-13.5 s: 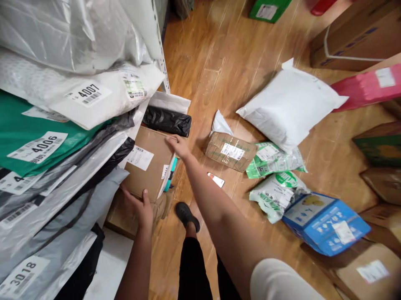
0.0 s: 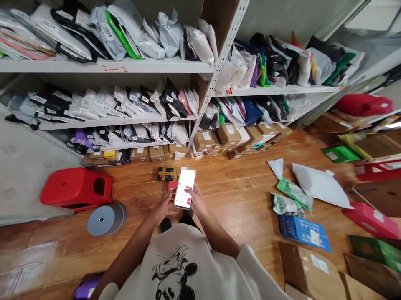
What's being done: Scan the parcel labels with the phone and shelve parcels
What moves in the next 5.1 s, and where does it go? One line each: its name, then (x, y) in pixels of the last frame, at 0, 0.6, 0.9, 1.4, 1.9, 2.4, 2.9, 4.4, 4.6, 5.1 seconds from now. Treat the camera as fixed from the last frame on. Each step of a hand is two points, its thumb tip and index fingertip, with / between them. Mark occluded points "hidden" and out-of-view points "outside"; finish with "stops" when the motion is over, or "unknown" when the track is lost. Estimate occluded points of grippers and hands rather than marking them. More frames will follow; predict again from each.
smartphone: (185, 188) (175, 192) (175, 192) (171, 190) (169, 188) (170, 188) (168, 189) stops
left hand: (171, 192)/(176, 190) (167, 192)/(173, 185) (165, 190)/(174, 188) (161, 189)/(170, 185) (159, 187)/(170, 184) (159, 187)/(168, 184) (157, 189)/(169, 185) (157, 190)/(170, 187) (157, 190)/(168, 187) (158, 191)/(161, 184)
right hand: (185, 190)/(188, 183) (180, 198)/(179, 184) (174, 198)/(177, 185) (165, 203)/(173, 183) (169, 192)/(172, 182) (171, 187)/(172, 183) (175, 194)/(170, 184) (170, 190)/(170, 186) (167, 189)/(169, 185) (172, 192)/(167, 185)

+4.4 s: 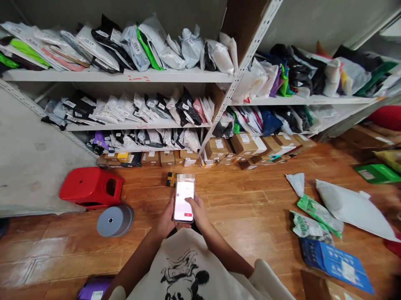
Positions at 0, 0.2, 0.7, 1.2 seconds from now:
left hand: (174, 197)/(186, 195) (174, 197)/(183, 194) (175, 198)/(176, 191) (177, 201)/(176, 191)

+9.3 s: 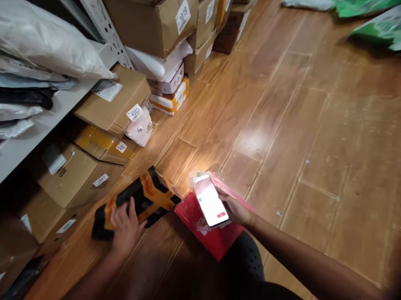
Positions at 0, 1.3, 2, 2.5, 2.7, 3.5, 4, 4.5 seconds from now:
smartphone: (211, 200) (212, 212) (131, 270) (120, 268) (122, 268) (128, 267) (138, 258) (145, 255)
black and white box with orange tape: (137, 205) (117, 282) (97, 259) stops
left hand: (143, 221)/(135, 198) (123, 285)/(129, 292) (129, 248)/(135, 237) (154, 273)/(151, 253) (153, 274)/(150, 255) (154, 273)/(149, 257) (154, 273)/(148, 254) (157, 270)/(151, 253)
right hand: (216, 198)/(207, 189) (214, 206)/(204, 203) (130, 261)/(130, 251) (120, 245)/(115, 254) (121, 245)/(120, 251) outside/(128, 248) (144, 292)/(137, 239) (151, 284)/(143, 236)

